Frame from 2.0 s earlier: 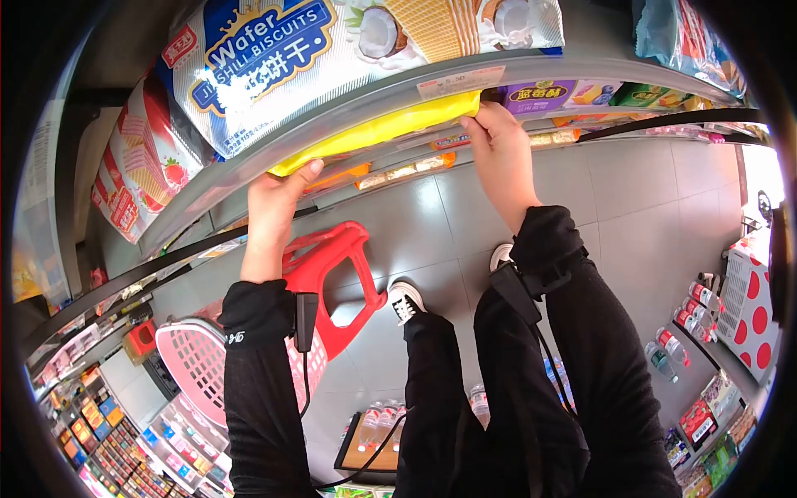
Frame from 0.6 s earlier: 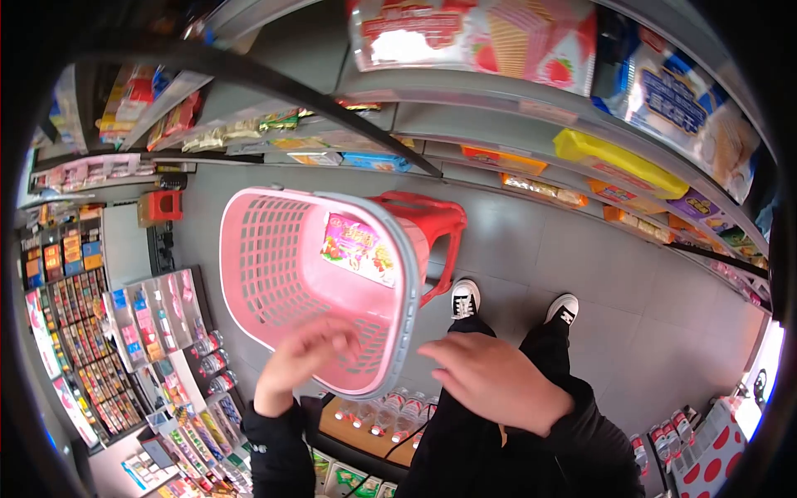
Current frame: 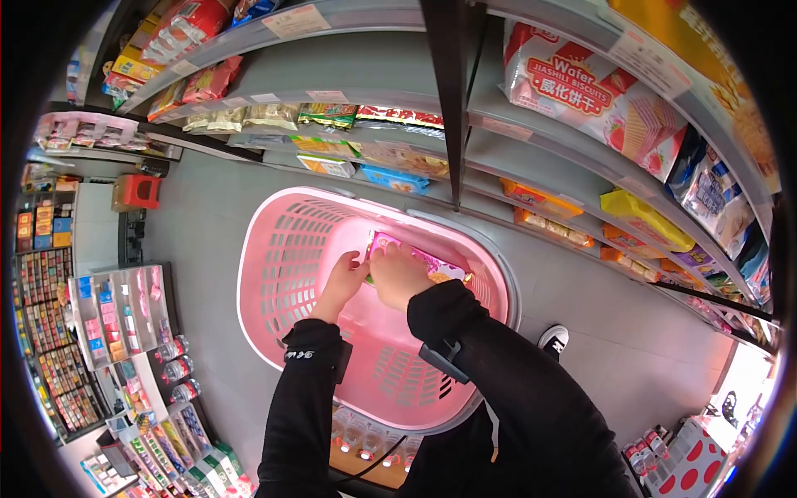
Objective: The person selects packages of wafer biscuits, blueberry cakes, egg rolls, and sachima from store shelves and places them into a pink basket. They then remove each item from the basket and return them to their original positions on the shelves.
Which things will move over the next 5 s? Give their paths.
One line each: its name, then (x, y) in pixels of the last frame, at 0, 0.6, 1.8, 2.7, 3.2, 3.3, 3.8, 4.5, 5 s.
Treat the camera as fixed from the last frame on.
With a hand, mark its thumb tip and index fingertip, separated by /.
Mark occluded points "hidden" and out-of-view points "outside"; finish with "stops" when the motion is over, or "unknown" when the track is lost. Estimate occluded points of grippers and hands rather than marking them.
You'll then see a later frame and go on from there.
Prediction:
pink strawberry biscuit pack: (423, 264) (406, 276) (592, 296) (553, 204) (550, 186) (546, 181) (551, 168) stops
left hand: (368, 264)/(356, 253) (388, 290)/(389, 281) (559, 321)/(540, 288) (524, 218)/(519, 214) (522, 170)/(518, 176) (520, 163)/(512, 172) (553, 166)/(541, 152) (570, 199)/(538, 177) (477, 422)/(502, 391)
right hand: (382, 275)/(383, 258) (407, 270)/(407, 272) (642, 330)/(634, 310) (605, 234)/(597, 228) (591, 219)/(585, 219) (594, 214)/(588, 211) (600, 195)/(598, 186) (607, 222)/(597, 205) (572, 396)/(563, 382)

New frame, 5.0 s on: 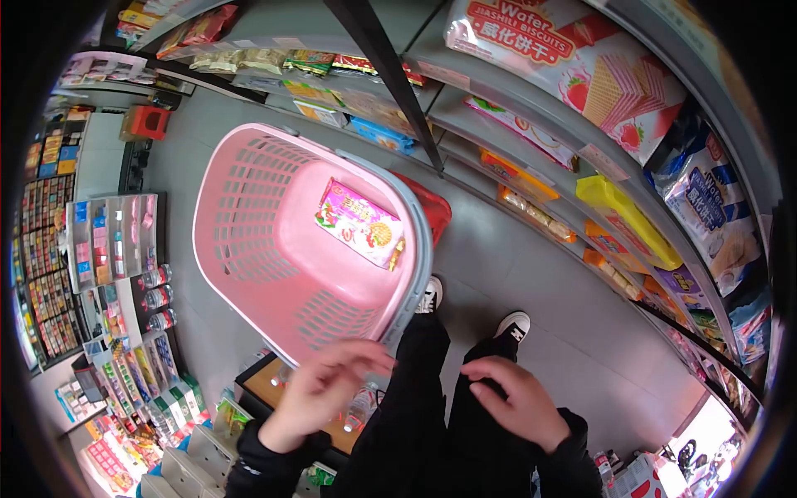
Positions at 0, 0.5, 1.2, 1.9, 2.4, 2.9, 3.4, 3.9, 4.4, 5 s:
pink strawberry biscuit pack: (359, 224) (359, 224) (350, 229) (375, 226) (527, 236) (530, 168) (520, 146) (517, 144) (520, 139) (520, 139)
left hand: (350, 378)/(381, 353) (316, 196)/(314, 190) (327, 221)/(328, 219) (271, 212)/(295, 181) (468, 214)/(469, 168) (487, 145)/(489, 125) (472, 106)/(469, 100) (468, 120)/(467, 113) (467, 142)/(457, 118) (537, 377)/(556, 330)
right hand: (478, 388)/(470, 370) (328, 289)/(331, 280) (325, 281)/(326, 271) (500, 313)/(519, 256) (582, 303)/(592, 283) (566, 232)/(575, 222) (568, 184)/(576, 166) (558, 184)/(571, 164) (548, 222)/(573, 192) (565, 367)/(566, 349)

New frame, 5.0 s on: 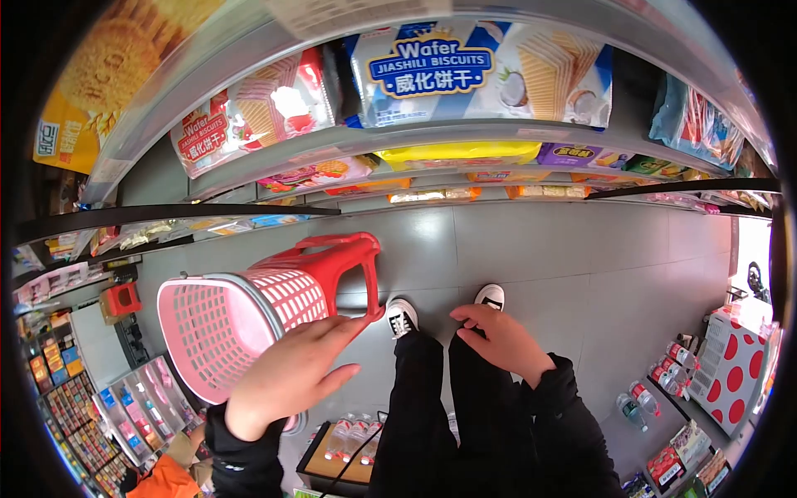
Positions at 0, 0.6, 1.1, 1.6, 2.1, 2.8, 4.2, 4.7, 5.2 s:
orange sachima pack: (367, 188) (367, 188) (366, 183) (380, 209) (396, 343) (207, 336) (266, 312) (276, 318) (272, 307)
left hand: (357, 372)/(362, 322) (387, 242)/(374, 233) (344, 188)/(324, 182) (371, 236)/(347, 218) (353, 393)/(328, 355) (192, 350)/(188, 337) (248, 310)/(249, 299) (243, 316)/(249, 317) (237, 310)/(235, 296)
right hand: (464, 334)/(458, 315) (455, 246)/(456, 231) (395, 192)/(405, 165) (413, 222)/(417, 191) (437, 369)/(449, 313) (228, 357)/(228, 325) (253, 365)/(256, 357) (258, 383)/(247, 366) (415, 313)/(414, 303)

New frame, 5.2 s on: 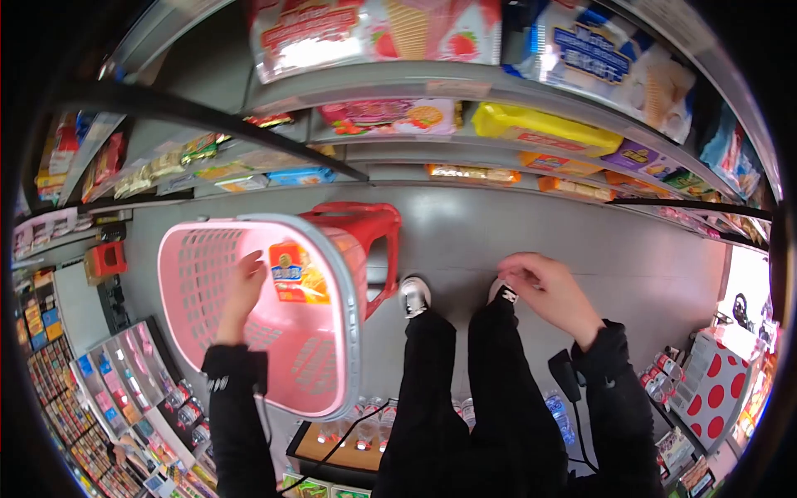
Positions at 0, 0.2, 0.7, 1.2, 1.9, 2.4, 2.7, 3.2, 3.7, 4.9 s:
orange sachima pack: (559, 163) (559, 163) (559, 163) (565, 164) (570, 178) (522, 255) (290, 368) (288, 299) (315, 277) (266, 284)
left hand: (262, 267)/(258, 252) (253, 314)/(254, 283) (551, 243)/(546, 228) (549, 165)/(531, 144) (560, 200)/(542, 176) (508, 315)/(463, 279) (191, 448)/(182, 400) (241, 287)/(238, 283) (252, 262)/(267, 264) (608, 243)/(606, 232)
right hand: (511, 279)/(506, 269) (543, 257)/(538, 250) (599, 216)/(595, 211) (589, 173)/(590, 164) (594, 197)/(598, 180) (578, 275)/(584, 251) (376, 415)/(341, 350) (273, 328)/(287, 298) (287, 308)/(310, 269) (645, 238)/(642, 232)

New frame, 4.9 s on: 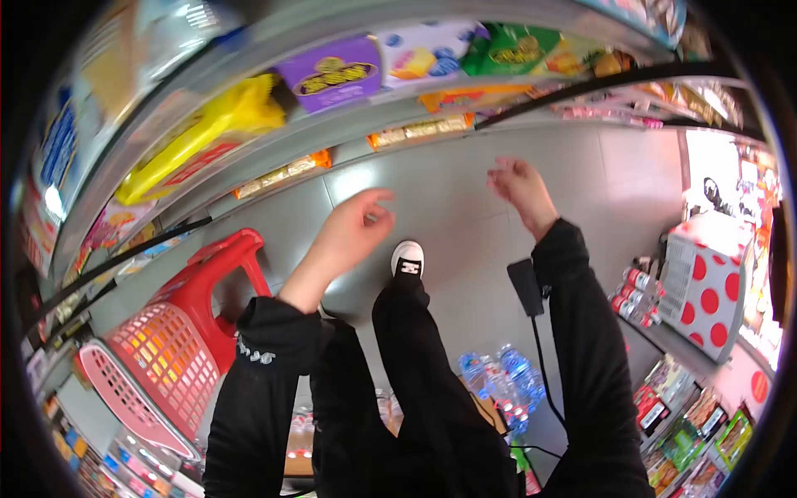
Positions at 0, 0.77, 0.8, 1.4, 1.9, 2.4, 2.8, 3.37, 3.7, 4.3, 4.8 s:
orange sachima pack: (476, 97) (485, 91) (486, 92) (459, 128) (361, 275) (176, 398) (114, 427) (141, 372) stops
left hand: (387, 221)/(389, 201) (476, 99)/(460, 86) (476, 98)/(463, 86) (442, 154)/(412, 114) (337, 314)/(306, 288) (145, 447)/(138, 416) (97, 438)/(96, 424) (122, 375)/(127, 365) (125, 373)/(130, 361) (119, 388)/(115, 377) (126, 439)/(125, 430)
right hand: (496, 172)/(495, 162) (513, 93)/(532, 78) (517, 90)/(535, 75) (494, 154)/(512, 128) (405, 291)/(416, 239) (207, 416)/(189, 369) (131, 468)/(105, 428) (140, 414)/(126, 381) (143, 422)/(122, 393) (151, 445)/(132, 422) (198, 427)/(186, 407)

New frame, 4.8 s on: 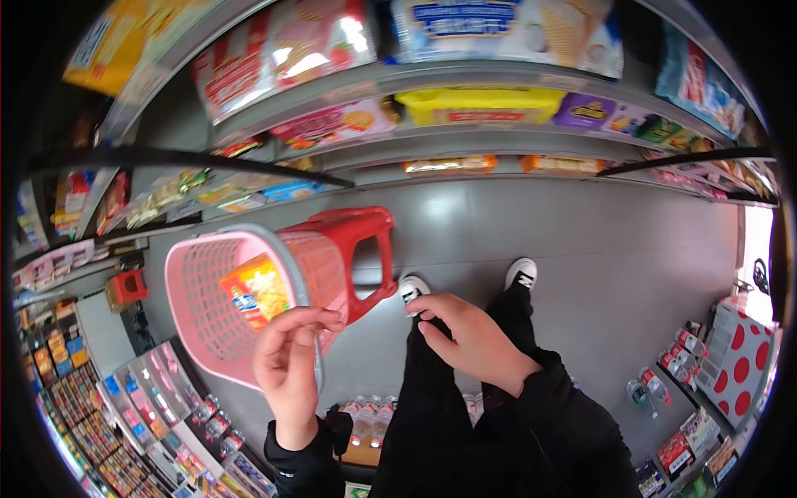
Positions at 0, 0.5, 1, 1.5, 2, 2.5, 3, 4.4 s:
left hand: (307, 329)/(316, 314) (531, 295)/(539, 281) (515, 288)/(520, 269) (435, 295)/(441, 280) (428, 259)/(434, 247) (519, 257)/(522, 246) (489, 256)/(493, 250) (548, 154)/(534, 153)
right hand: (426, 330)/(418, 307) (583, 290)/(577, 276) (559, 266)/(553, 255) (482, 269)/(479, 259) (484, 239)/(481, 232) (560, 239)/(554, 234) (577, 251)/(572, 247) (588, 168)/(588, 169)

